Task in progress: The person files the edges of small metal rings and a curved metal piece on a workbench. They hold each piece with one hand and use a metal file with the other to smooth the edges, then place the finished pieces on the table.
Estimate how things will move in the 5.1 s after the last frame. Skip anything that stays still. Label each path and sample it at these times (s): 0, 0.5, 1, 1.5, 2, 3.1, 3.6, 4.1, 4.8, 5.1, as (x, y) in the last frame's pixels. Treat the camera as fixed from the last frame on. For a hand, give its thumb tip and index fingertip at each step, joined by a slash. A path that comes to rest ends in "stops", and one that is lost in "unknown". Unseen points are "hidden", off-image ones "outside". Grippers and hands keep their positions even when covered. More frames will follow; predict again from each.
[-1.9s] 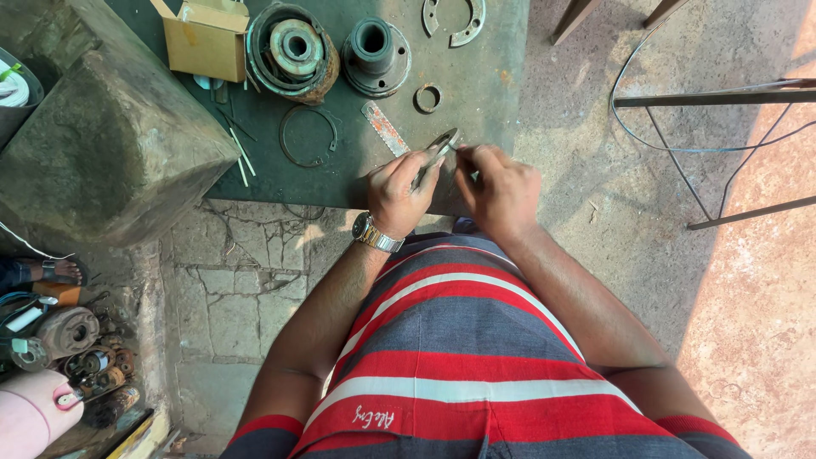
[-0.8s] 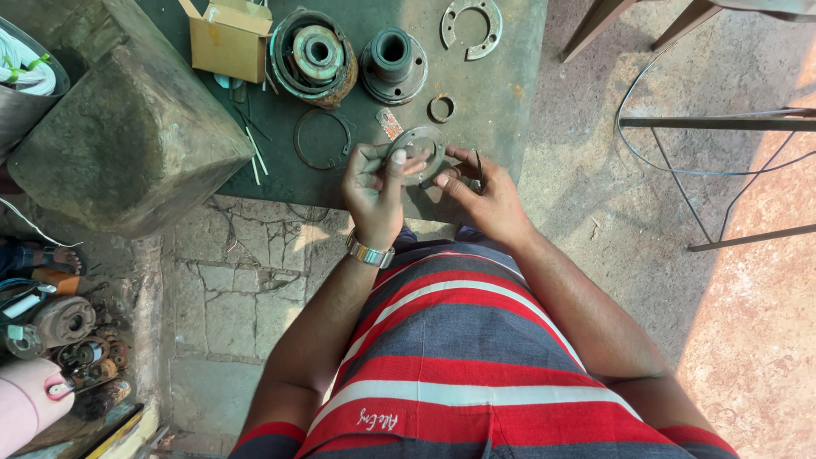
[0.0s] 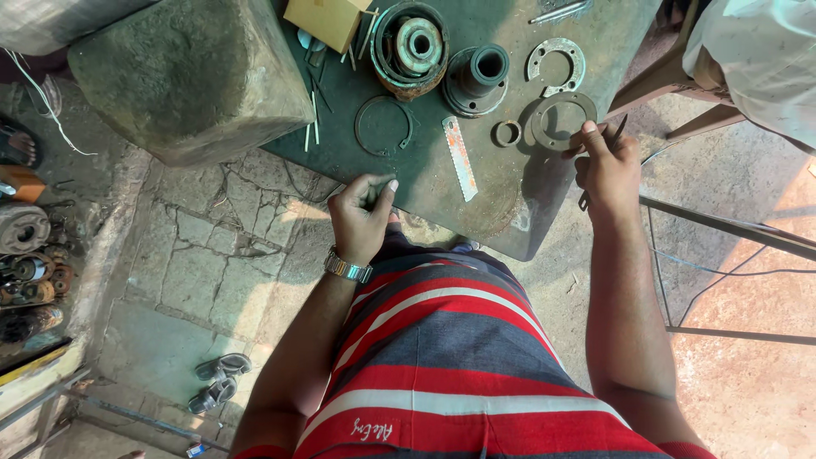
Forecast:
flat metal ring with bolt holes: (564, 121) (529, 54) (530, 66) stops
C-shaped metal piece with holes: (556, 66) (556, 66) (561, 60) (567, 108) (520, 173) (498, 160) (509, 152) (525, 149) (527, 175) (534, 167)
thin metal file: (608, 150) (565, 105) (592, 75) (654, 100) (602, 171) (520, 186) (515, 184) (527, 171) (511, 200) (520, 205)
left hand: (395, 184)/(394, 179) (415, 186)/(413, 186) (420, 193)/(418, 189) (446, 187)/(444, 177) (472, 190)/(490, 171) (506, 157)/(496, 153) (523, 153)/(506, 152) (534, 153)/(518, 149) (542, 160)/(525, 156) (545, 167)/(524, 168)
right hand: (586, 118)/(576, 138) (535, 39)/(524, 61) (570, 54)/(589, 48) (582, 97)/(596, 93) (533, 168)/(540, 154) (527, 199)/(525, 189) (515, 194)/(511, 176) (534, 196)/(529, 175) (506, 211)/(504, 194) (519, 217)/(516, 202)

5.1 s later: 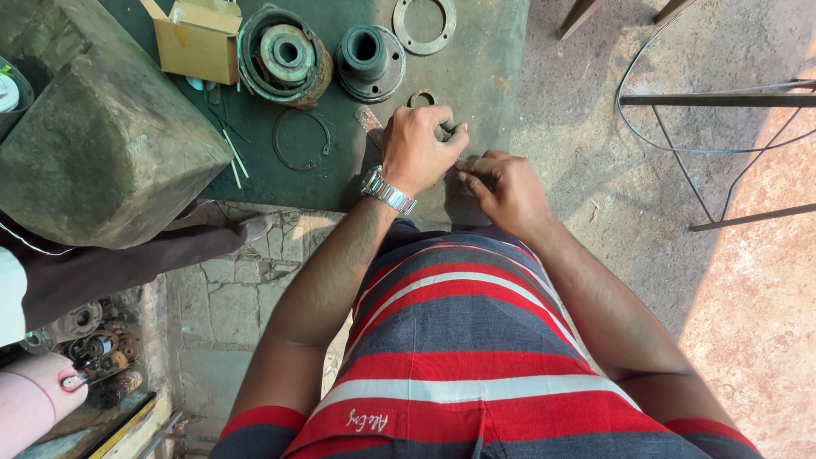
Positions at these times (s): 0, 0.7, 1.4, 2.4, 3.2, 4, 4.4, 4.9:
C-shaped metal piece with holes: (446, 134) (457, 122) (454, 120) (451, 128) (465, 125) (477, 133) (480, 128) (483, 121)
thin metal file: (462, 171) (469, 161) (465, 163) (471, 153) (486, 145) (525, 149) (500, 152) (502, 147)
left hand: (465, 126)/(446, 134) (479, 117)/(461, 128) (478, 119)/(456, 129) (468, 113)/(450, 132) (485, 108)/(466, 124) (498, 119)/(476, 133) (504, 114)/(482, 130) (508, 105)/(487, 119)
right hand: (464, 183)/(457, 169) (480, 185)/(468, 161) (482, 189)/(464, 163) (492, 177)/(473, 152) (502, 165)/(483, 142) (537, 163)/(527, 139) (514, 170)/(501, 150) (513, 166)/(498, 143)

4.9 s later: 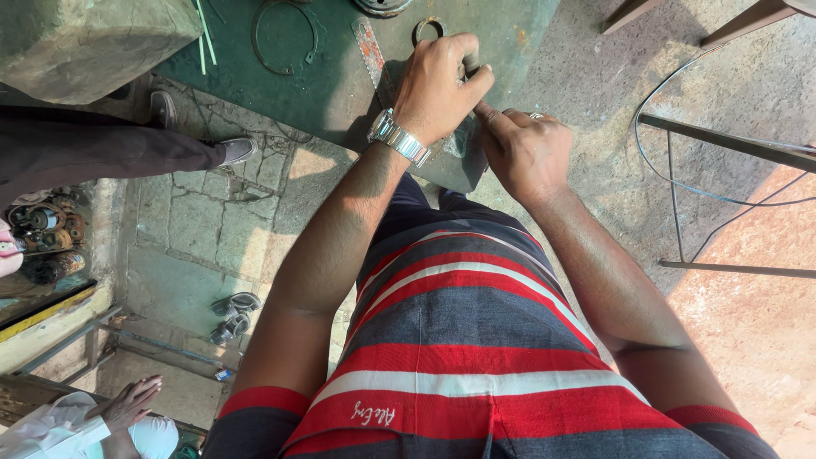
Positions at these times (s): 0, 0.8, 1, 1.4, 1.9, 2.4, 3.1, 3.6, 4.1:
C-shaped metal piece with holes: (464, 74) (449, 97) (450, 102) (448, 102) (452, 104) (444, 118) (442, 130) (441, 123) (447, 111)
thin metal file: (479, 111) (469, 120) (473, 108) (475, 114) (470, 120) (458, 124) (445, 162) (459, 139) (467, 109)
left hand: (494, 63)/(470, 73) (476, 92)/(454, 94) (470, 102)/(458, 98) (484, 93)/(449, 108) (479, 94)/(472, 95) (467, 102)/(473, 106) (458, 114)/(468, 115) (461, 121)/(448, 115) (452, 117)/(439, 108)
right hand: (486, 135)/(476, 104) (478, 146)/(472, 123) (482, 134)/(477, 110) (477, 138)/(478, 119) (470, 146)/(473, 131) (471, 159)/(467, 139) (456, 167)/(448, 155) (464, 159)/(461, 138) (478, 137)/(474, 110)

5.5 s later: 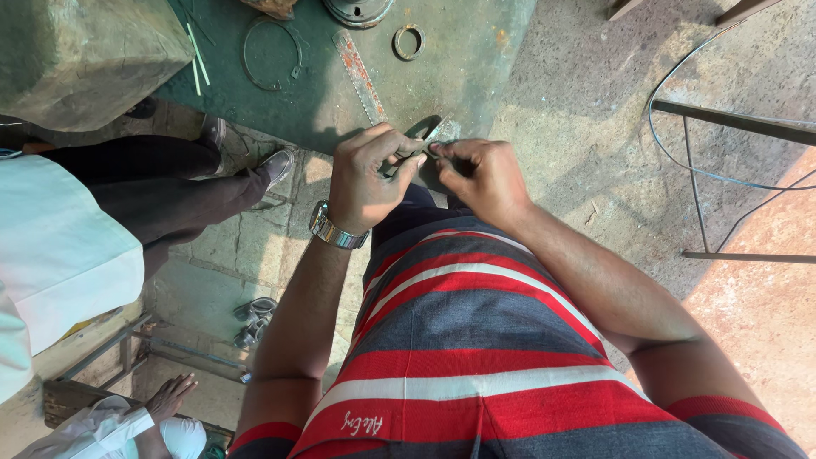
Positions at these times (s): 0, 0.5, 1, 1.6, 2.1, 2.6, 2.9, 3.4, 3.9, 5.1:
thin metal file: (432, 153) (428, 156) (433, 145) (436, 148) (432, 158) (474, 133) (447, 130) (439, 137) (442, 134) (432, 149)
left hand: (420, 154)/(418, 143) (407, 164)/(406, 149) (409, 153)/(402, 144) (416, 158)/(410, 148) (419, 164)/(410, 152) (418, 153)/(404, 135) (418, 150)/(415, 133) (427, 150)/(424, 135) stops
right hand: (447, 164)/(444, 146) (441, 166)/(441, 152) (441, 164)/(437, 146) (444, 158)/(438, 140) (443, 165)/(437, 151) (482, 151)/(488, 146) (456, 144)/(463, 143) (446, 153)/(460, 153) (445, 158)/(459, 158) (440, 168)/(457, 168)

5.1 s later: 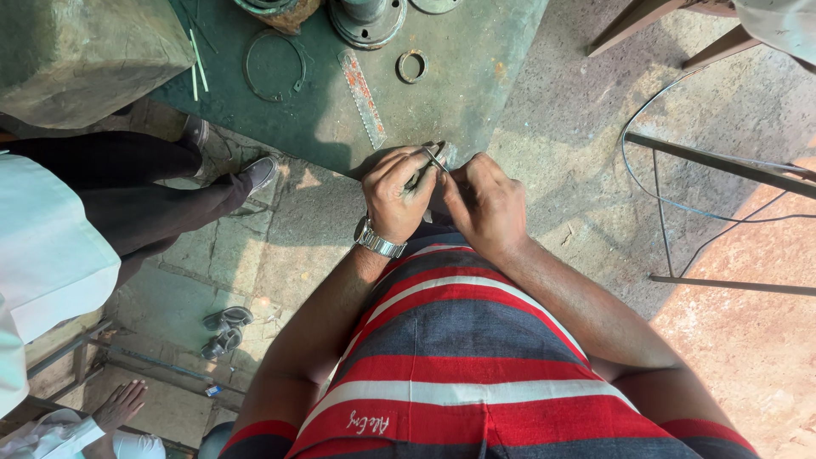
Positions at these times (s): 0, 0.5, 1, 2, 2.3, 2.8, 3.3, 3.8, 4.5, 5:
thin metal file: (437, 162) (431, 175) (431, 173) (467, 141) (455, 158) (458, 161) (467, 150) (467, 141) (455, 155) (458, 151)
right hand: (444, 180)/(460, 182) (445, 184)/(459, 184) (447, 190)/(464, 190) (467, 157)/(482, 160) (464, 164)/(481, 167) (458, 174)/(475, 177) (464, 171)/(482, 175) (466, 158)/(482, 160) (455, 173)/(477, 181) (458, 175)/(475, 178)

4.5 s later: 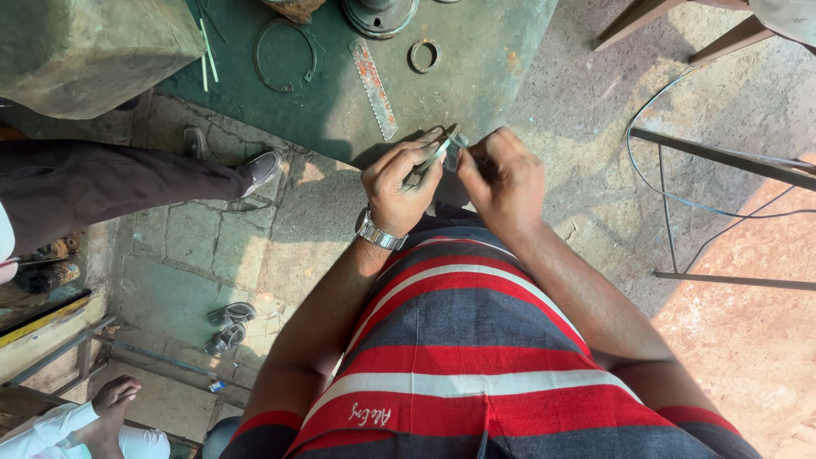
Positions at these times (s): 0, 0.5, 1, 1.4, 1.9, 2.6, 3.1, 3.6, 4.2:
C-shaped metal piece with holes: (436, 153) (439, 155) (443, 141) (440, 145) (441, 155) (434, 148) (436, 133) (447, 139) (450, 142)
thin metal file: (458, 143) (461, 138) (475, 124) (466, 126) (467, 135) (474, 130) (482, 120) (471, 126) (470, 145)
left hand: (439, 152)/(431, 149) (441, 156)/(437, 149) (438, 147)/(435, 136) (441, 151)/(436, 135) (440, 159)/(440, 141) (435, 152)/(426, 144) (434, 145)/(433, 129) (450, 141)/(448, 130) (455, 146)/(447, 137)
right hand: (458, 161)/(480, 169) (461, 163)/(479, 166) (475, 142)/(492, 148) (467, 141)/(485, 145) (464, 152)/(482, 159) (474, 144)/(491, 150) (486, 134)/(500, 140) (474, 143)/(485, 144) (474, 156)/(483, 150)

